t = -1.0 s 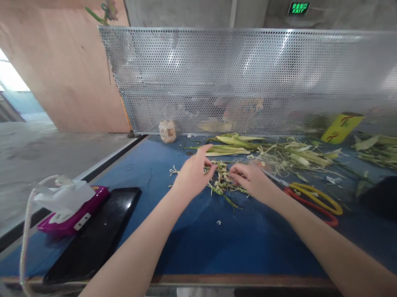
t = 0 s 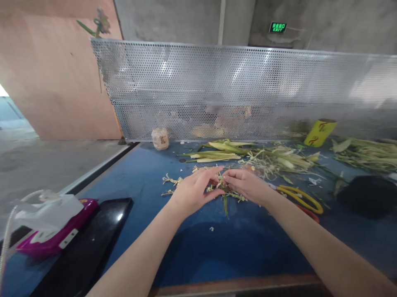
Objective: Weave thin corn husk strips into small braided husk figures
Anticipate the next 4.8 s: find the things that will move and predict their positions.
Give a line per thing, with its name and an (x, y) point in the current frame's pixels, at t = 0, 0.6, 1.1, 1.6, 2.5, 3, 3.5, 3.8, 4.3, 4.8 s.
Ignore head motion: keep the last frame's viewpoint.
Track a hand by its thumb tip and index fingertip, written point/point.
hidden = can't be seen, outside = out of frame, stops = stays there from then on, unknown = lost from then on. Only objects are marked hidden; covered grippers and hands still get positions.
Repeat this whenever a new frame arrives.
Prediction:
green braided corn husk figure: (224, 192) (221, 192) (218, 190) (218, 192) (218, 194) (219, 192) (221, 196) (221, 195) (222, 195) (216, 190)
left hand: (221, 191)/(222, 169) (220, 186)/(208, 155) (220, 186)/(208, 156) (224, 190)/(209, 157) (222, 183)/(203, 156) (218, 177)/(202, 162) (224, 186)/(203, 163) (224, 186)/(203, 163) (224, 184)/(206, 163) (217, 178)/(201, 162)
right hand: (222, 178)/(220, 184) (222, 179)/(222, 186) (222, 179)/(227, 186) (222, 186)/(224, 192) (222, 183)/(220, 191) (220, 181)/(217, 184) (223, 178)/(221, 180) (231, 166)/(230, 170) (227, 173)/(227, 181) (248, 159)/(247, 165)

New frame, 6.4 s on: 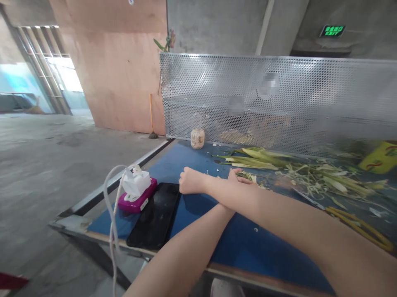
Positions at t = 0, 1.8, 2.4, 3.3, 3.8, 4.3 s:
green braided corn husk figure: (247, 177) (251, 197) (259, 188) (267, 185) stops
left hand: (252, 180)/(243, 170) (243, 168)/(242, 166) (262, 178)/(244, 163) (264, 174)/(247, 158) (265, 176)/(249, 163) (266, 174)/(250, 160)
right hand: (185, 184)/(187, 189) (222, 154)/(217, 155) (272, 168)/(268, 170) (277, 173)/(270, 174) (274, 180)/(264, 176) (272, 179)/(265, 164)

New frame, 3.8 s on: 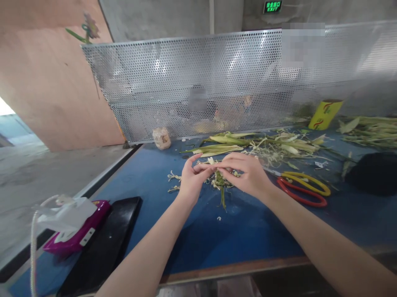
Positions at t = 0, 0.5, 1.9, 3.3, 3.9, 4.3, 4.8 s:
green braided corn husk figure: (220, 179) (219, 178) (221, 179) (220, 180) (219, 178) (212, 173) (212, 175)
left hand: (214, 167)/(202, 156) (213, 165)/(200, 153) (215, 165)/(198, 148) (218, 168)/(205, 153) (214, 166)/(201, 154) (211, 166)/(195, 155) (210, 169)/(195, 156)
right hand: (222, 169)/(213, 167) (220, 168)/(213, 154) (218, 169)/(214, 164) (218, 181)/(212, 175) (220, 169)/(216, 164) (210, 184)/(207, 179) (209, 179)/(208, 179)

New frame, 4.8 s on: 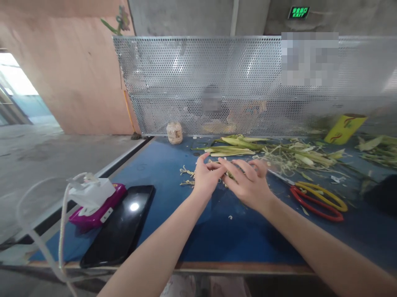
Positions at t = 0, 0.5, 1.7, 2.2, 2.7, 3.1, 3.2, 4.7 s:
green braided corn husk figure: (228, 173) (234, 175) (244, 172) (246, 169) (246, 173) (249, 175) (248, 176) (248, 170)
left hand: (227, 167)/(211, 153) (231, 162)/(214, 151) (237, 164)/(229, 151) (230, 159)/(211, 136) (230, 158)/(213, 136) (237, 168)/(231, 151) (239, 172)/(234, 155) (231, 165)/(226, 152)
right hand: (226, 176)/(224, 176) (241, 161)/(239, 162) (243, 160)/(240, 162) (244, 159)/(241, 162) (242, 162)/(240, 165) (241, 161)/(238, 168) (240, 164)/(238, 170) (245, 157)/(241, 161)

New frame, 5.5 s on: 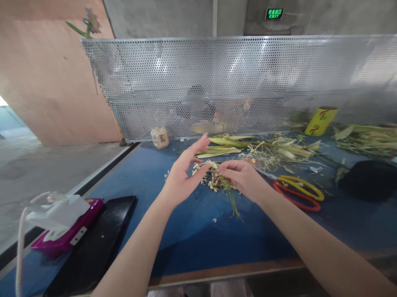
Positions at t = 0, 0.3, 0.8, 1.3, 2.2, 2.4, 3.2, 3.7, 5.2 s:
left hand: (207, 165)/(208, 137) (209, 174)/(223, 168) (208, 172)/(219, 170) (206, 168)/(213, 167) (209, 177)/(211, 177) (208, 177)/(209, 178) (215, 176)/(220, 174) stops
right hand: (218, 170)/(217, 173) (216, 174)/(215, 176) (215, 173)/(214, 176) (221, 167)/(218, 163) (214, 181)/(212, 183) (216, 174)/(215, 176) (225, 159)/(224, 166) (228, 157)/(228, 164) (220, 174)/(215, 167)

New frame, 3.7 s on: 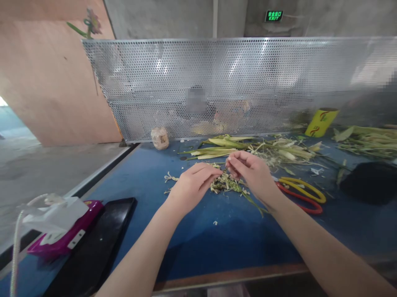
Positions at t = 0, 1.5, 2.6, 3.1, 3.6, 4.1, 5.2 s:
green braided corn husk figure: (234, 186) (232, 187) (234, 188) (231, 190) (225, 182) (219, 181) (236, 187)
right hand: (229, 158)/(229, 165) (221, 176)/(215, 169) (222, 180)/(217, 171) (223, 184)/(219, 177) (223, 181)/(219, 181) (220, 181)/(219, 185) (227, 169)/(223, 170)

